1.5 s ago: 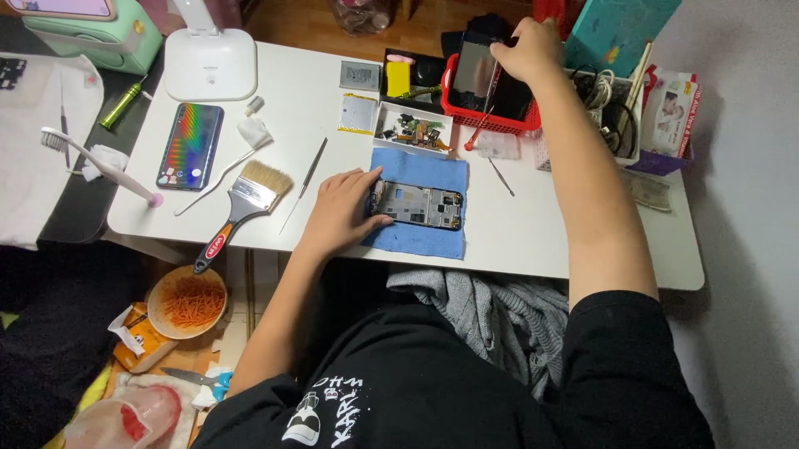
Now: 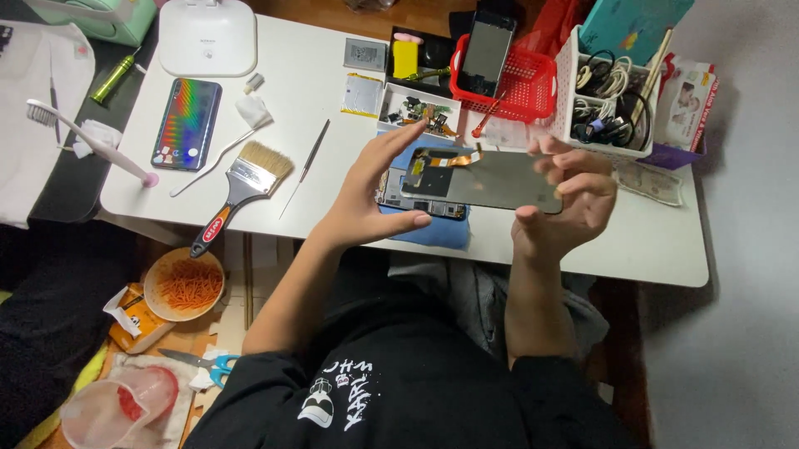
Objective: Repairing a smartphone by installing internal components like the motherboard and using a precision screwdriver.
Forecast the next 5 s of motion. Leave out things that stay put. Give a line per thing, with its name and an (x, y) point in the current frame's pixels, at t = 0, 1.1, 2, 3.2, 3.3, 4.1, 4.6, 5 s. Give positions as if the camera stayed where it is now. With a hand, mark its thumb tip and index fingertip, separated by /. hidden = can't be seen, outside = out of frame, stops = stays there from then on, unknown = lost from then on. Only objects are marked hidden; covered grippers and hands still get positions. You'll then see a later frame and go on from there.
phone chassis frame: (422, 202) (410, 192) (424, 184) (513, 200) (495, 198) (428, 189) (427, 191) (411, 185)
phone screen panel with flex cable: (484, 178) (360, 203) (394, 196) (430, 193) (429, 192) (384, 186) (382, 187) hidden
left hand: (437, 225)/(422, 126) (362, 239)/(357, 194) (388, 241)/(378, 199) (403, 212)/(414, 160) (406, 215)/(418, 159) (390, 215)/(379, 162) (393, 216)/(381, 166) (391, 209)/(380, 168)
right hand: (514, 212)/(563, 187) (415, 224)/(423, 163) (420, 222)/(426, 157) (496, 241)/(523, 176) (480, 238)/(506, 175) (445, 222)/(432, 163) (440, 224)/(434, 168) (415, 216)/(416, 163)

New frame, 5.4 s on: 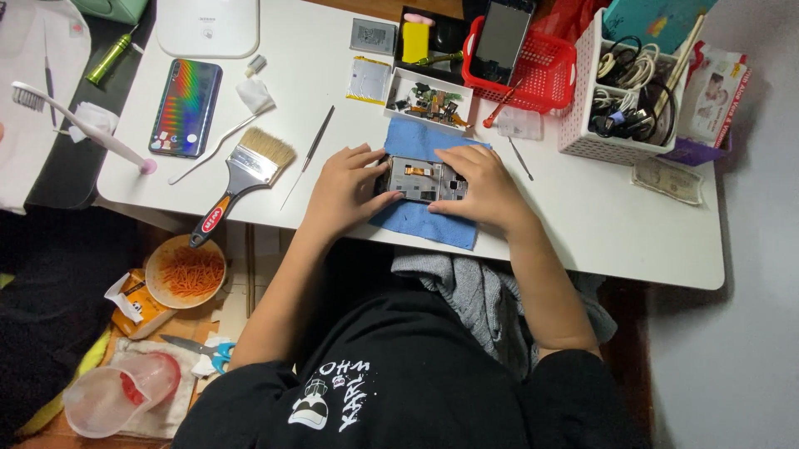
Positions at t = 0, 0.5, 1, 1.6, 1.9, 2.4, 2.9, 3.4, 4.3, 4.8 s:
phone chassis frame: (422, 180) (424, 182) (420, 180) (420, 162) (427, 157) (442, 136) (437, 153) (432, 170) (429, 182) (433, 185)
phone screen panel with flex cable: hidden hidden hidden (420, 173) (427, 166) (442, 147) (482, 162) hidden hidden hidden
left hand: (400, 196)/(390, 165) (399, 200)/(390, 165) (397, 201)/(387, 160) (379, 166)/(390, 155) (396, 172)/(389, 134) (406, 221)/(401, 185) (405, 226)/(390, 179) (406, 229)/(385, 180) (404, 227)/(380, 182) (433, 234)/(417, 181)
right hand: (428, 211)/(438, 155) (435, 211)/(445, 165) (427, 202)/(440, 170) (450, 174)/(450, 157) (467, 165)/(465, 160) (473, 166)/(472, 164) (503, 192)/(494, 189) (476, 182)/(462, 176) (454, 204)/(448, 195) (473, 192)/(470, 186)

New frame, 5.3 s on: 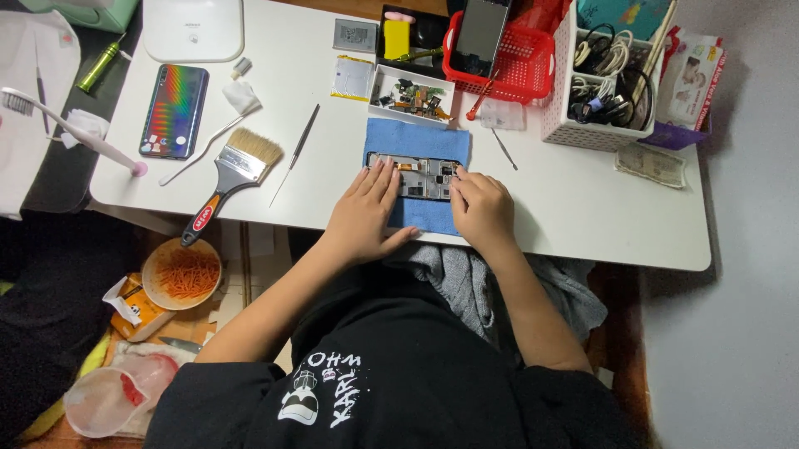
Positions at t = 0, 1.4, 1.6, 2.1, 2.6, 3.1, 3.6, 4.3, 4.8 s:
green and copper motherboard: (416, 96) (416, 96) (416, 96) (416, 96) (416, 96) (421, 97) (427, 98) (426, 65) (438, 66)
left hand: (418, 233)/(398, 175) (435, 231)/(419, 169) (438, 232)/(418, 172) (375, 214)/(359, 176) (420, 89)/(413, 90) (431, 96)/(412, 83) (440, 80)/(430, 81) (413, 44)/(414, 53) (416, 42)/(424, 64)
right hand: (453, 185)/(451, 183) (455, 185)/(453, 183) (455, 185)/(453, 183) (469, 183)/(464, 180) (467, 186)/(462, 180) (466, 187)/(461, 182) (467, 185)/(460, 182) (445, 84)/(450, 69) (459, 81)/(452, 97)

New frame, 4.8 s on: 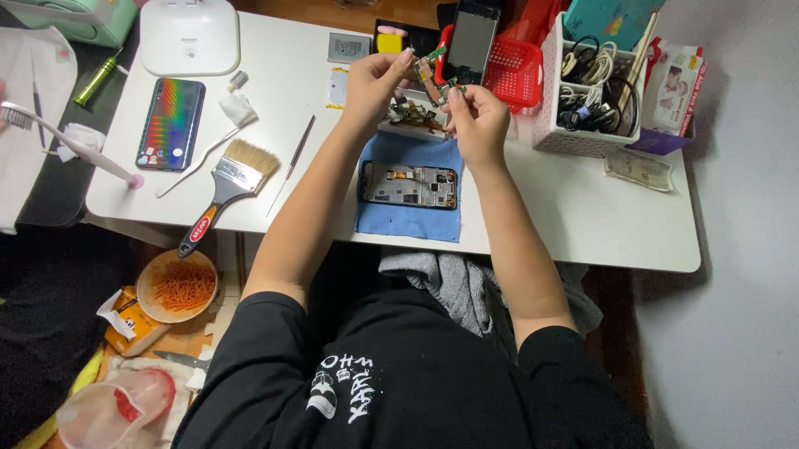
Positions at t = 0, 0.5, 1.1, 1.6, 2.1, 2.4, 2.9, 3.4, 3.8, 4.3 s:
green and copper motherboard: (432, 76) (470, 60) (503, 53) (500, 56) (495, 54) (490, 52) (481, 54) (478, 55) (480, 53) (476, 129)
small green circuit board: hidden hidden (441, 119) (439, 121) (415, 94) (413, 91) (413, 82) (415, 78) (416, 80) (395, 158)
left hand: (410, 53)/(417, 74) (428, 78)/(423, 92) (447, 143)/(447, 101) (459, 152)/(463, 95) (409, 116)/(434, 53) (413, 109)/(423, 57) (403, 101)/(433, 34) (410, 99)/(422, 35) (418, 105)/(424, 34) (398, 189)/(406, 121)
right hand: (452, 90)/(446, 106) (486, 81)/(476, 92) (506, 79)/(495, 80) (505, 85)/(494, 88) (501, 84)/(494, 93) (497, 83)/(486, 86) (492, 83)/(484, 87) (489, 84)/(482, 86) (493, 84)/(486, 86) (486, 156)/(488, 152)

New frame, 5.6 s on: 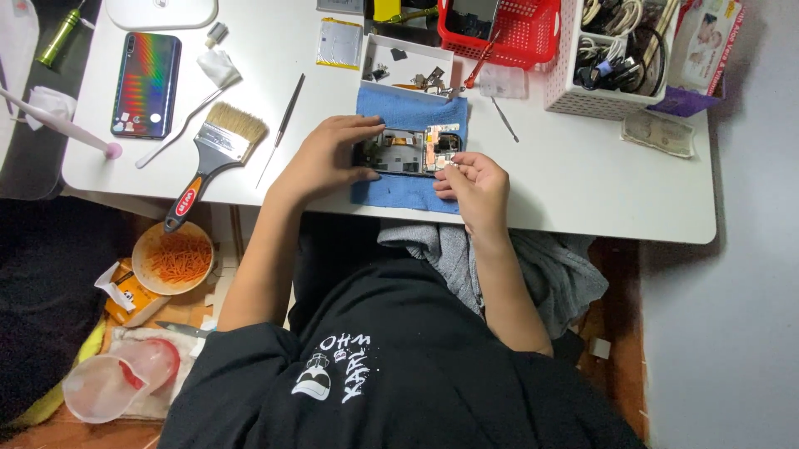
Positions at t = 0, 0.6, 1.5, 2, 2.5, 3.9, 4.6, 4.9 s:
left hand: (376, 176)/(383, 127) (376, 183)/(376, 128) (397, 176)/(390, 129) (442, 175)/(436, 139) (438, 173)/(435, 139) (390, 173)/(376, 128) stops
right hand: (450, 167)/(454, 160) (441, 178)/(447, 158) (462, 158)/(456, 149) (469, 152)/(461, 136) (468, 151)/(455, 134) (439, 177)/(448, 161) (434, 153)/(430, 133) (425, 160)/(429, 139)

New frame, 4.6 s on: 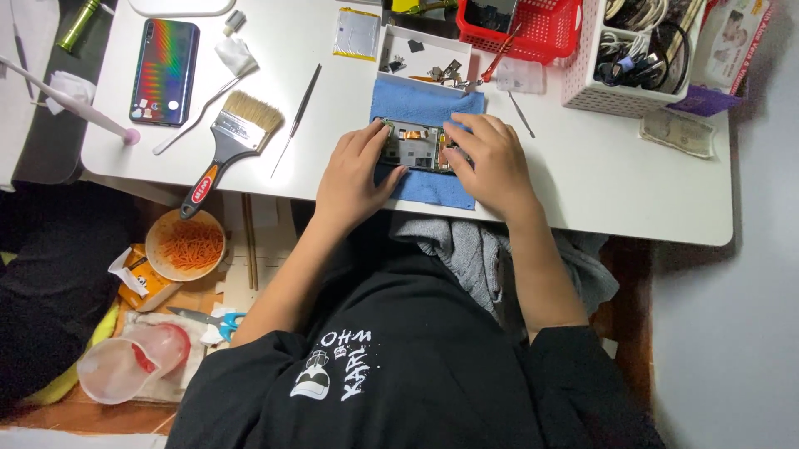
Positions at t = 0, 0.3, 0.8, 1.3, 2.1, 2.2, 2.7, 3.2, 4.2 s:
left hand: (401, 168)/(387, 129) (402, 168)/(388, 129) (394, 159)/(387, 131) (376, 155)/(383, 141) (380, 161)/(386, 141) (384, 166)/(390, 142) (377, 166)/(384, 138) (378, 162)/(383, 136) (384, 153)/(386, 136)

